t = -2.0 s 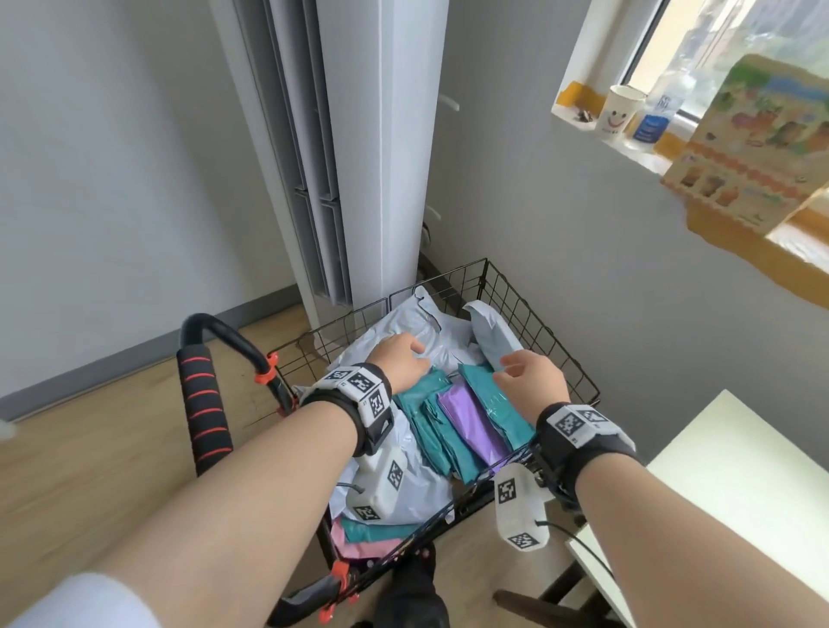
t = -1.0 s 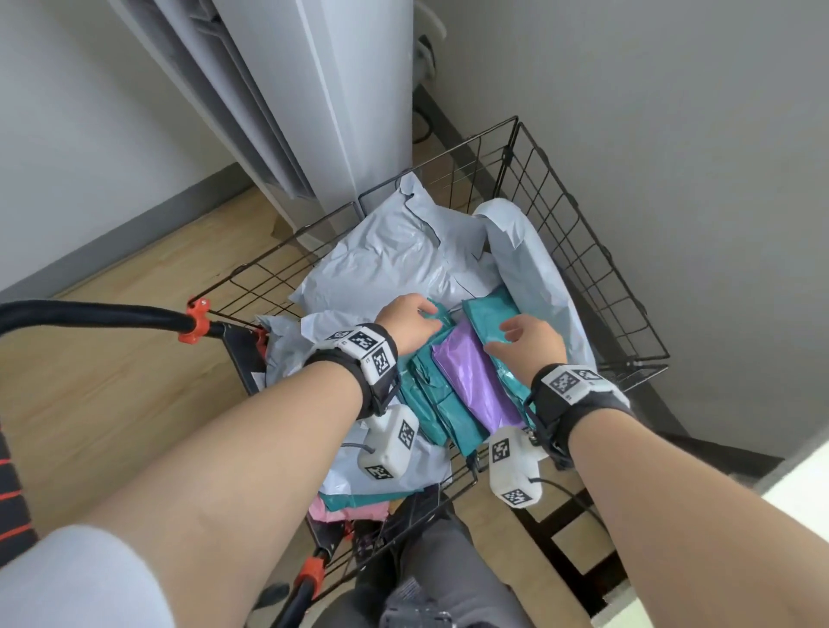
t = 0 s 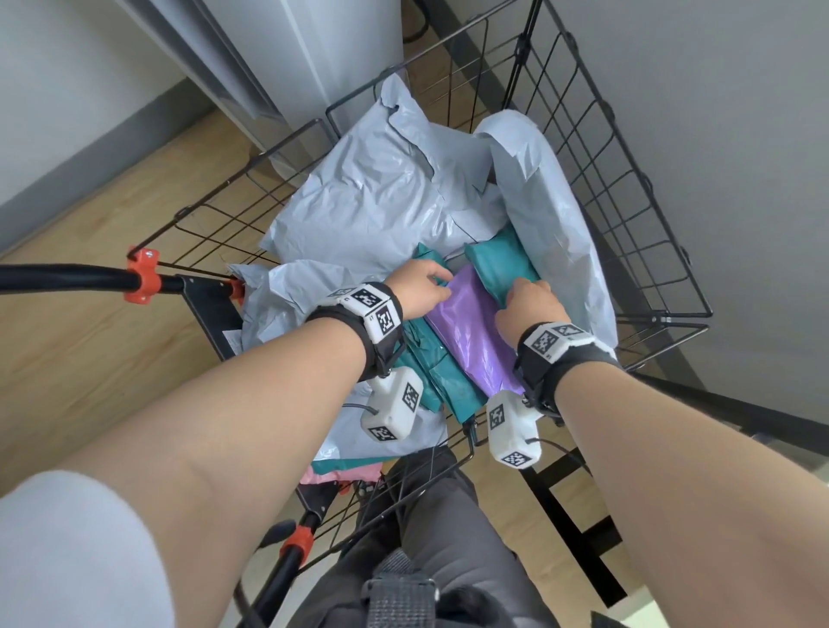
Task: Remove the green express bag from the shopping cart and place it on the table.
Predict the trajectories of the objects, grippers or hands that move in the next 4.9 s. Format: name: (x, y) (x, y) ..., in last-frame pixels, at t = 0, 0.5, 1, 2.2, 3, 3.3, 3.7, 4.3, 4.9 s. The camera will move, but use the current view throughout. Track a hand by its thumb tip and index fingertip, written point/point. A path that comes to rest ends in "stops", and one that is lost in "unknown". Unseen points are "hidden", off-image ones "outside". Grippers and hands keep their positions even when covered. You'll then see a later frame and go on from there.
green express bag: (508, 274) (505, 268) (489, 283) (782, 544) outside outside outside outside outside
left hand: (447, 289)/(450, 275) (427, 278)/(429, 261) (399, 286)/(380, 228) outside/(722, 523) outside outside outside outside outside
right hand: (510, 315)/(514, 302) (531, 292)/(528, 283) (578, 280)/(574, 265) outside outside outside outside outside outside

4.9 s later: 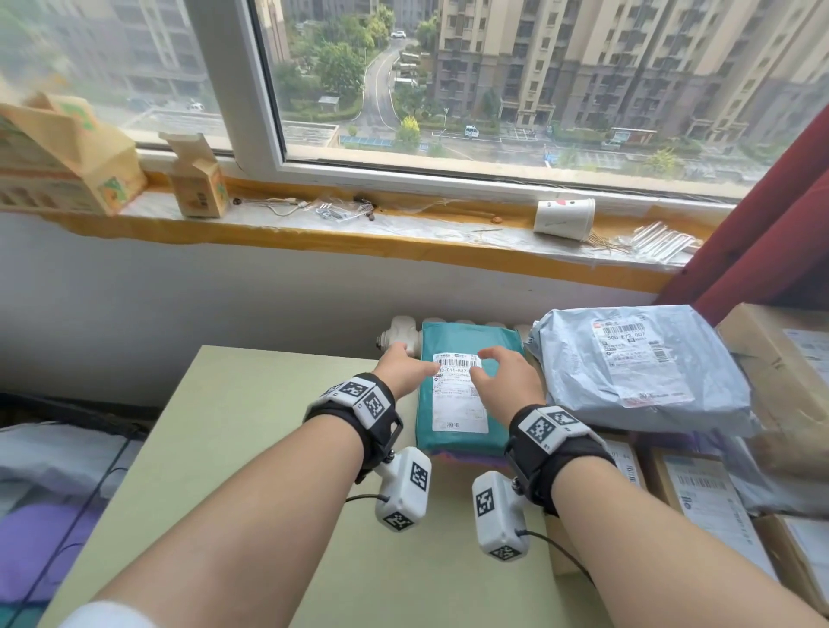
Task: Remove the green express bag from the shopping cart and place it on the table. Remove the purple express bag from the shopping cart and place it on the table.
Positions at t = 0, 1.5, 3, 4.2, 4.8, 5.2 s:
purple express bag: (45, 550) (45, 550) (45, 550) (34, 540) (35, 539) outside
left hand: (436, 364)/(406, 349) outside outside outside outside outside
right hand: (476, 364)/(479, 349) (36, 406)/(59, 386) outside outside outside outside

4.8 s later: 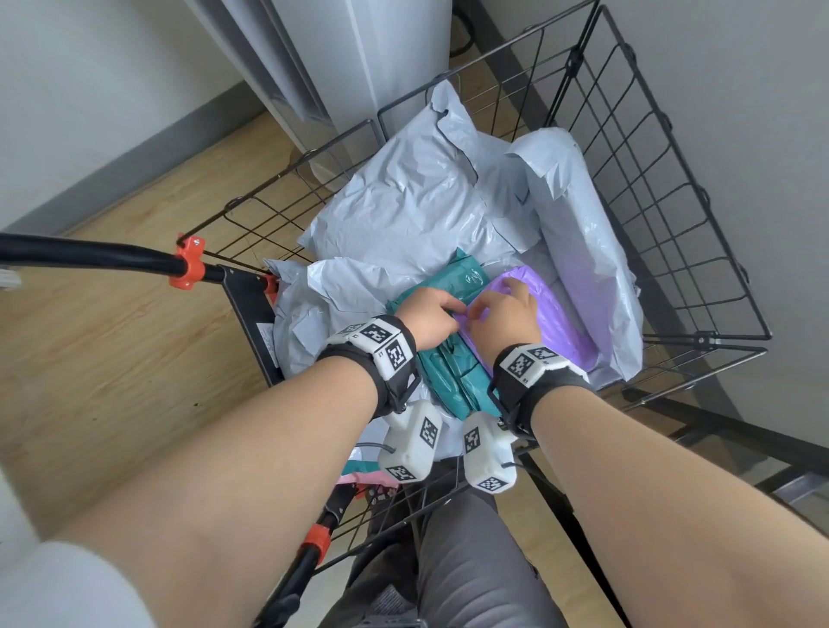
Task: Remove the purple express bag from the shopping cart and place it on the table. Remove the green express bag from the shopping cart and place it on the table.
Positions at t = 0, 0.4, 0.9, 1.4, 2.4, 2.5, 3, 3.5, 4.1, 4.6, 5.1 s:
purple express bag: (531, 320) (531, 293) (518, 297) (553, 374) outside outside outside outside outside outside outside
left hand: (452, 323)/(467, 308) (450, 324)/(465, 291) (499, 308)/(448, 219) (555, 436)/(544, 354) outside outside outside outside outside outside outside
right hand: (462, 316)/(466, 314) (507, 298)/(510, 304) (663, 263)/(650, 255) (805, 381)/outside outside outside outside outside outside outside outside

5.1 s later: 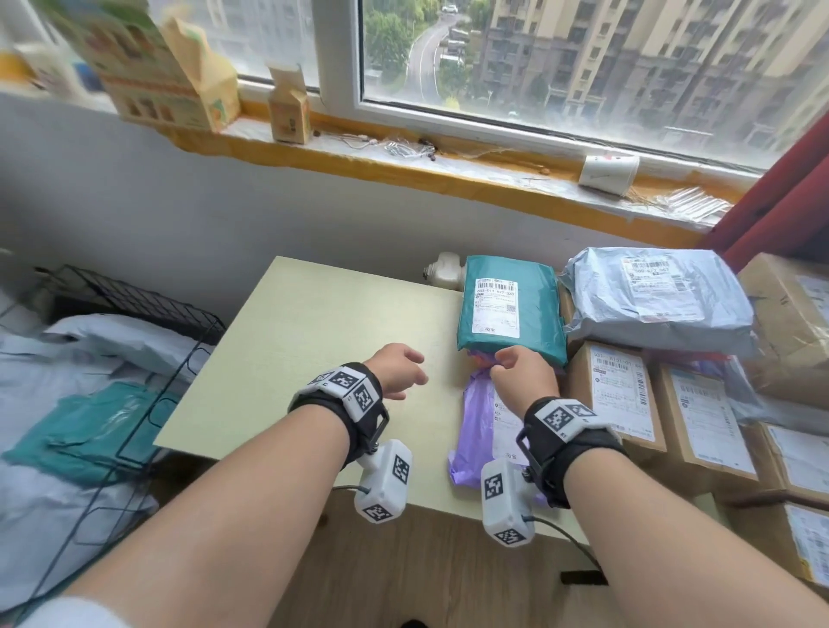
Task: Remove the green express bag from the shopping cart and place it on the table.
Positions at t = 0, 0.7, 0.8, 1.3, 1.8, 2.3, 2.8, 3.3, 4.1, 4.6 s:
green express bag: (110, 427) (110, 427) (110, 427) (110, 427) (110, 427) (110, 427) (110, 427) (95, 415) outside outside
left hand: (422, 378)/(422, 361) (227, 377)/(233, 361) (187, 381)/(195, 364) outside outside outside (31, 427)/(39, 427) (63, 425)/(64, 434) outside outside
right hand: (499, 368)/(496, 355) (313, 347)/(305, 341) (277, 347)/(270, 343) (84, 361)/(82, 360) (17, 396)/(19, 394) (25, 390)/(33, 387) (79, 408)/(89, 408) (84, 418)/(95, 417) outside outside

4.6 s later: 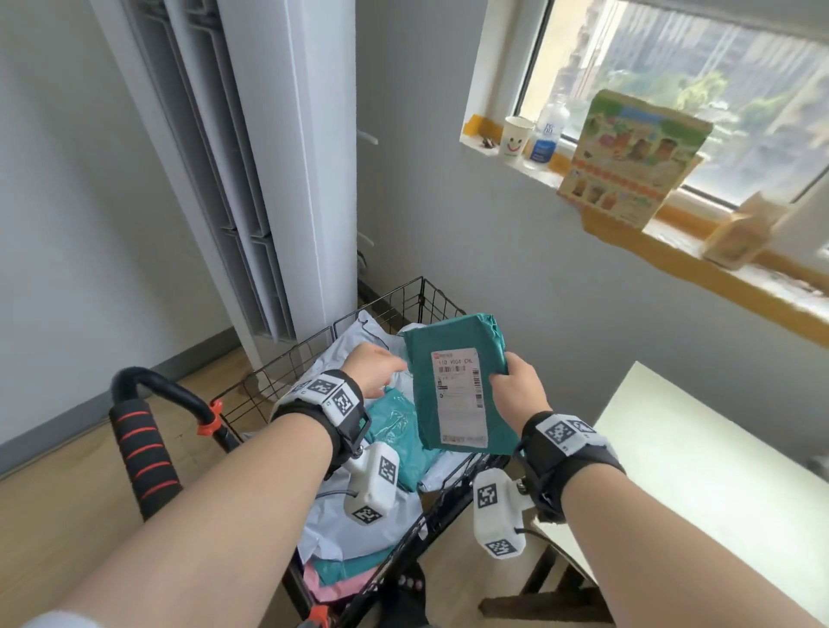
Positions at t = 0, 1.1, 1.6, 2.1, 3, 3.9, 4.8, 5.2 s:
green express bag: (460, 385) outside outside outside outside outside hidden hidden
left hand: (404, 363)/(400, 362) outside outside outside outside outside (569, 487)/(587, 503) (398, 436)/(406, 442)
right hand: (498, 378)/(481, 369) outside outside outside outside outside (666, 480)/(645, 479) (523, 434)/(509, 435)

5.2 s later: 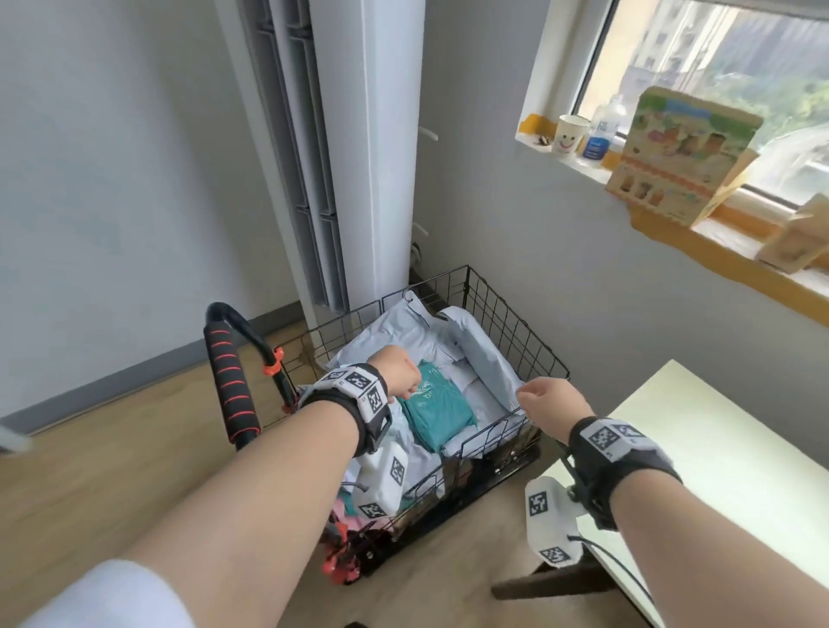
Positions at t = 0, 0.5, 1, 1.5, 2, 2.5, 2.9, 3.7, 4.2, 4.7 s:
green express bag: (435, 407) (435, 407) (435, 407) (435, 407) (428, 406) (421, 389) (442, 350) (498, 352) (637, 423) outside
left hand: (413, 376)/(420, 382) (372, 360)/(376, 362) (379, 346)/(383, 348) (397, 369)/(401, 365) (398, 382)/(400, 377) (408, 355)/(406, 347) (422, 316)/(422, 310) (464, 302)/(457, 310) (632, 400)/(618, 384) outside
right hand: (524, 390)/(513, 393) (458, 380)/(452, 384) (446, 353)/(442, 357) (443, 376)/(441, 383) (447, 384)/(443, 392) (433, 371)/(443, 371) (428, 362)/(442, 337) (518, 345)/(520, 330) (683, 407)/(679, 406) outside

